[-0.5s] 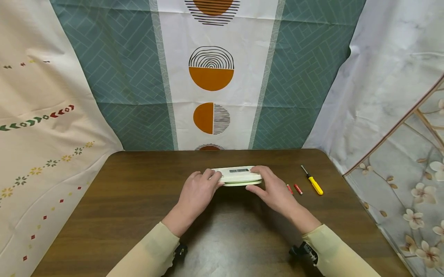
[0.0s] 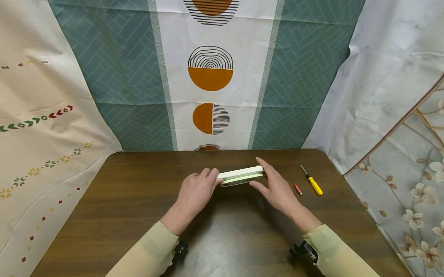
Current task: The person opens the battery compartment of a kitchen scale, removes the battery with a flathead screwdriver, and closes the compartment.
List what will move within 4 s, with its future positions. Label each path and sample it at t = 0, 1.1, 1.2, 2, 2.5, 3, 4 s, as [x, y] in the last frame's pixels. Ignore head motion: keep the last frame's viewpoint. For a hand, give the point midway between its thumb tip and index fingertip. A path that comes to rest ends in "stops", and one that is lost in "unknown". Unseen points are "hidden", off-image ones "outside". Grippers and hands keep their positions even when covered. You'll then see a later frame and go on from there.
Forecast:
pale green kitchen scale: [240, 176] [235, 170] [235, 170] [234, 171] [233, 174] [232, 178] [228, 186]
left hand: [215, 181] [211, 174] [211, 174] [213, 175] [211, 179] [209, 182] [205, 191]
right hand: [252, 172] [255, 166] [255, 165] [253, 167] [252, 168] [249, 169] [242, 176]

